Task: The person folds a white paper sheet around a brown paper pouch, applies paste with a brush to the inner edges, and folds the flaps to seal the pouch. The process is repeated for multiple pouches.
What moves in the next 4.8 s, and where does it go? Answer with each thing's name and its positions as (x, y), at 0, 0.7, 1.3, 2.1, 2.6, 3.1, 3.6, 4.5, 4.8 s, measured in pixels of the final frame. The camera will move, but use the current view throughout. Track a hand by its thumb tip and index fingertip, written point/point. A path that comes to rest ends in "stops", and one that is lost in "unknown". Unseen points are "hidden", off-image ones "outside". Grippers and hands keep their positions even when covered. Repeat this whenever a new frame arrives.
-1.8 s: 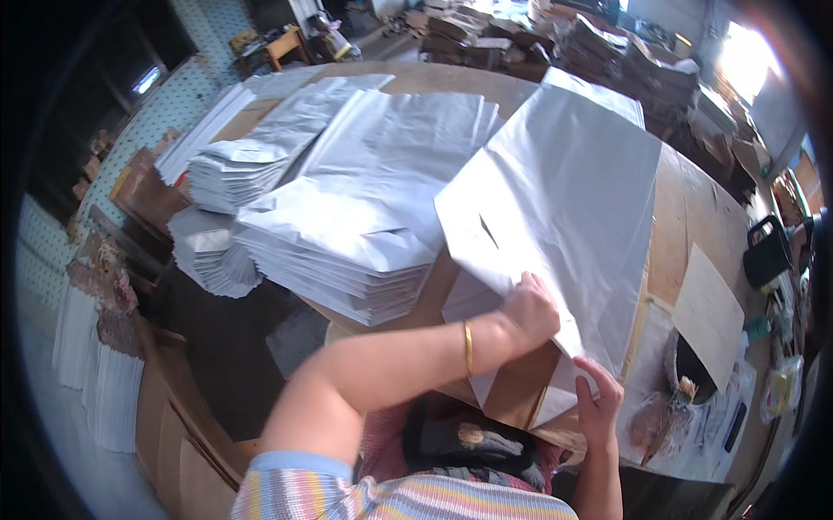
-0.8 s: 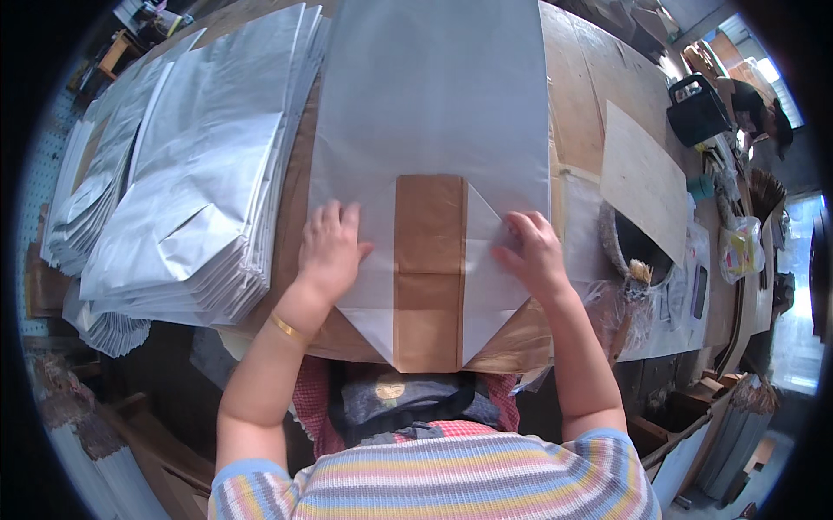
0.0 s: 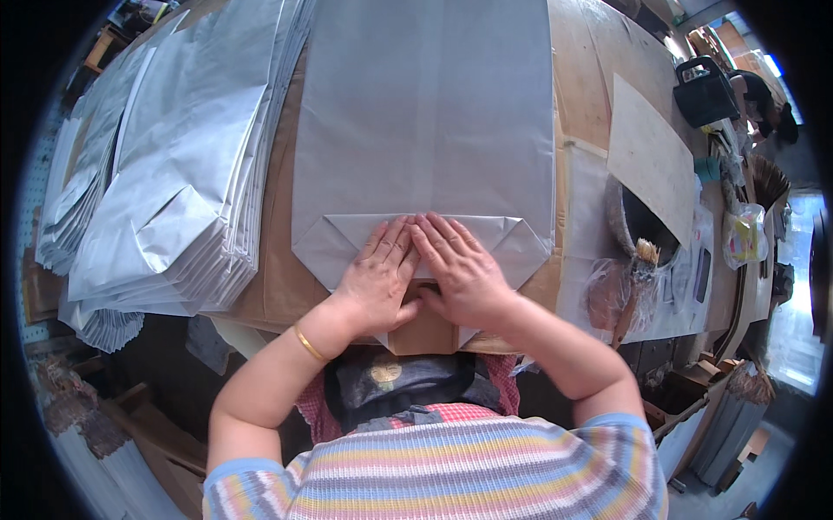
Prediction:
white paper bag with brown lining: (423, 136) (435, 147) (447, 150) (416, 160) (413, 162) (421, 150) (417, 151) (421, 151) (435, 142)
left hand: (404, 295)/(415, 229) (397, 207)/(379, 167) (358, 199)/(383, 184) (383, 187)/(370, 191) (382, 188)/(372, 192) (422, 200)/(433, 187) (429, 173)/(426, 171) (377, 279)/(375, 261) (348, 249)/(366, 208)
right hand: (423, 295)/(417, 224) (495, 212)/(492, 193) (378, 221)/(392, 217) (461, 211)/(476, 187) (477, 219)/(478, 187) (487, 199)/(473, 184) (445, 254)/(448, 249) (451, 283)/(442, 250) (515, 248)/(505, 216)

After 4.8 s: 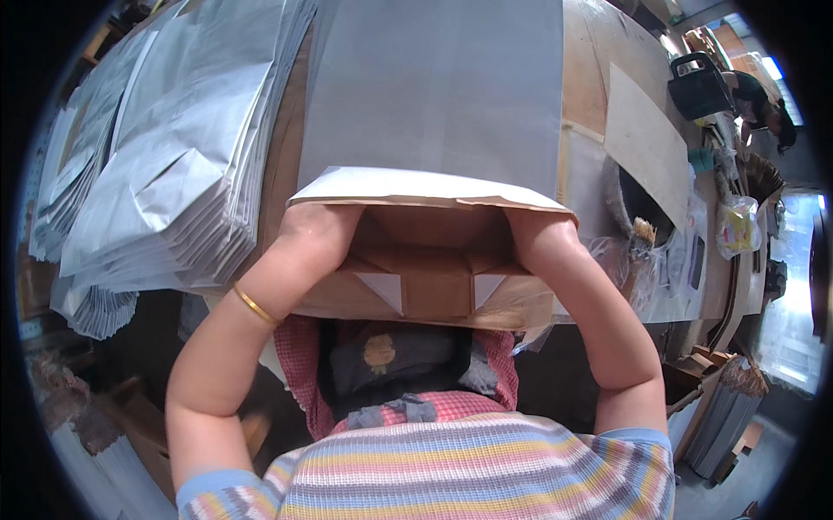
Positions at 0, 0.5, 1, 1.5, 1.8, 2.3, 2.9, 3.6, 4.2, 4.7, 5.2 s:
white paper bag with brown lining: (432, 117) (432, 123) (445, 106) (454, 94) (452, 100) (437, 115) (430, 116) (434, 111) (432, 116) (439, 115) (445, 118)
wooden-handled paste brush: (638, 257) (638, 257) (638, 257) (653, 213) (656, 240) (512, 241) (494, 218) (535, 196) (484, 144) (480, 143) (473, 147)
left hand: (345, 224)/(363, 183) (364, 245)/(381, 213) (394, 229)/(382, 187) (362, 256)/(374, 199) (359, 252)/(371, 211) (372, 260)/(362, 240) (383, 195)/(379, 192) (381, 187)/(383, 185) (347, 185)/(331, 144) (388, 190)/(349, 143) (364, 277)/(369, 273)
right hand: (511, 224)/(501, 193) (495, 232)/(498, 230) (626, 297)/(624, 263) (647, 203)/(646, 206) (649, 246)/(645, 235) (517, 264)/(511, 233) (485, 212)/(483, 212) (567, 204)/(544, 193) (524, 160)/(501, 142) (521, 159)/(495, 139) (516, 156)/(488, 138)

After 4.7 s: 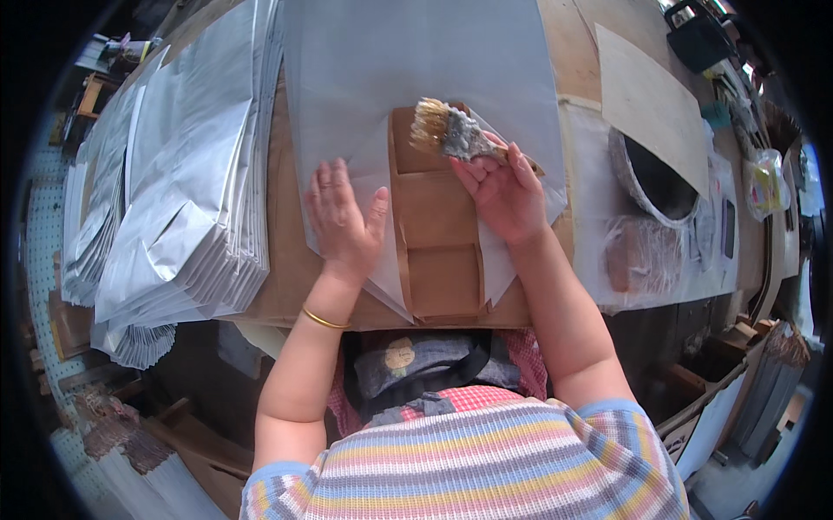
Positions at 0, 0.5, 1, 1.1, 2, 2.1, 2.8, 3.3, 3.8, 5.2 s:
wooden-handled paste brush: (471, 138) (465, 142) (467, 150) (487, 158) (510, 272) (498, 230) (491, 206) (489, 135) (463, 176) (510, 314)
left hand: (388, 200)/(342, 160) (376, 287)/(380, 283) (389, 232)/(394, 227) (388, 236)/(395, 232) (399, 201)/(392, 200) (398, 202)/(390, 200) (391, 188)/(388, 185) (381, 188)/(364, 137) (389, 228)/(387, 180) (387, 198)/(390, 172)
right hand: (517, 147)/(485, 130) (511, 145)/(477, 131) (525, 152)/(486, 135) (548, 169)/(510, 151) (508, 286)/(502, 257) (488, 241)/(484, 220) (484, 210)/(496, 210) (533, 151)/(503, 132) (497, 172)/(469, 165) (491, 338)/(485, 323)

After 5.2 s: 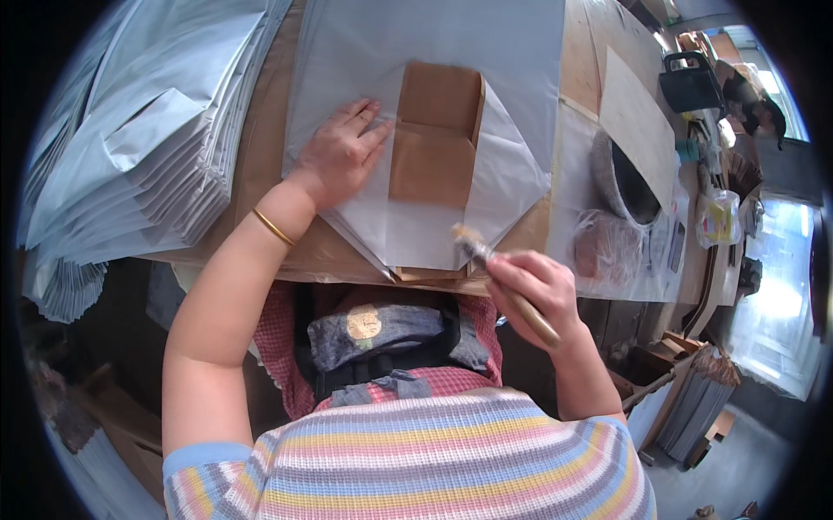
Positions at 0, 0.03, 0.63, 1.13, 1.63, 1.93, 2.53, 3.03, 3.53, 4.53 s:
white paper bag with brown lining: (429, 84) (430, 86) (437, 67) (433, 56) (438, 51) (439, 63) (439, 65) (433, 83) stops
wooden-handled paste brush: (498, 279) (496, 274) (515, 105) (428, 114) (490, 86) (637, 244) (631, 241) stops
left hand: (378, 147)/(388, 121) (378, 146)/(388, 121) (373, 154)/(385, 128) (378, 157)/(369, 130) (374, 155)/(363, 134) (364, 155)/(358, 138) (341, 130)/(344, 131) (351, 208)/(381, 185) (349, 239)/(353, 226) (389, 216)/(402, 154)
right hand: (477, 302)/(475, 284) (478, 295)/(476, 277) (508, 96)/(509, 97) (420, 120)/(418, 107) (485, 102)/(486, 94) (623, 262)/(630, 240) (505, 161)/(502, 155) (509, 233)/(479, 190) (487, 240)/(492, 229) (409, 222)/(425, 165)

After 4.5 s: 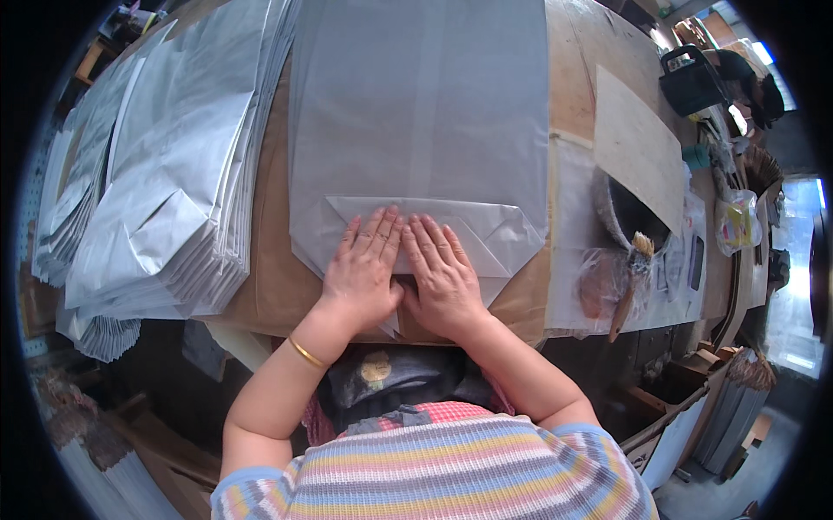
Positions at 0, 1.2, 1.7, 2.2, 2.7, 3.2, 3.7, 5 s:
white paper bag with brown lining: (419, 136) (125, 141) (176, 150) stops
white paper bag with brown lining: hidden (361, 98) (361, 98) (412, 133) (419, 130) (441, 138) (453, 149) (402, 145)
left hand: (393, 277)/(397, 220) (103, 256)/(105, 220) (301, 265)/(307, 241) (329, 214)/(330, 212) (383, 277)/(356, 208) (382, 199)/(374, 166) (348, 194)/(373, 181) (385, 183)/(382, 179)
right hand: (411, 282)/(419, 228) (450, 270)/(440, 261) (501, 237)/(506, 200) (515, 206)/(511, 204) (451, 272)/(466, 200) (485, 196)/(479, 181) (399, 219)/(400, 207) (493, 183)/(486, 168)

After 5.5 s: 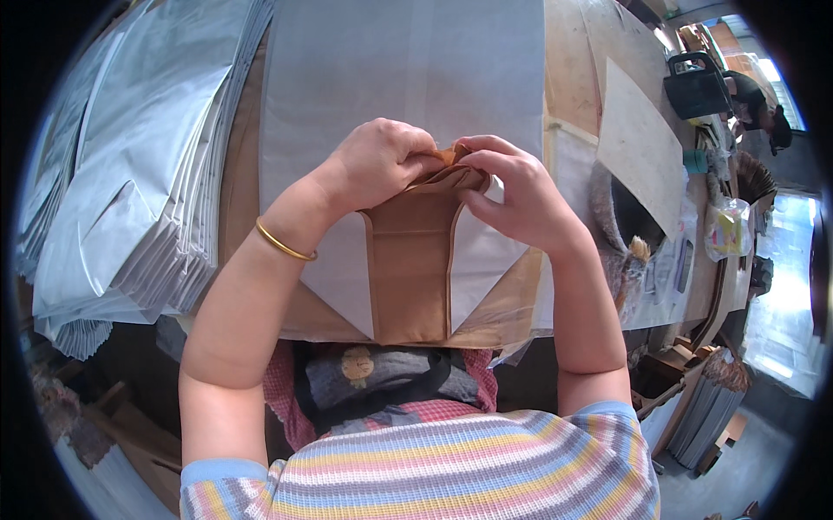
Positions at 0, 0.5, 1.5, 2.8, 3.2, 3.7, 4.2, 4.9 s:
white paper bag with brown lining: (406, 110) (404, 114) (400, 130) (442, 99) (437, 98) (429, 97) (417, 118) (393, 120)
wooden-handled paste brush: (633, 273) (633, 273) (633, 273) (636, 299) (665, 252) (654, 254) (545, 286) (461, 233)
left hand: (431, 162)/(435, 159) (422, 151)/(415, 149) (318, 231)/(333, 195) (347, 261)/(337, 212) (340, 258)/(332, 215) (327, 269)/(330, 216) (332, 275)/(329, 253) (351, 209)/(346, 207)
right hand: (474, 184)/(465, 174) (455, 189)/(464, 196) (502, 240)/(489, 198) (625, 318)/(627, 306) (652, 244)/(654, 243) (648, 250)/(645, 242) (570, 294)/(565, 264) (467, 216)/(465, 218)

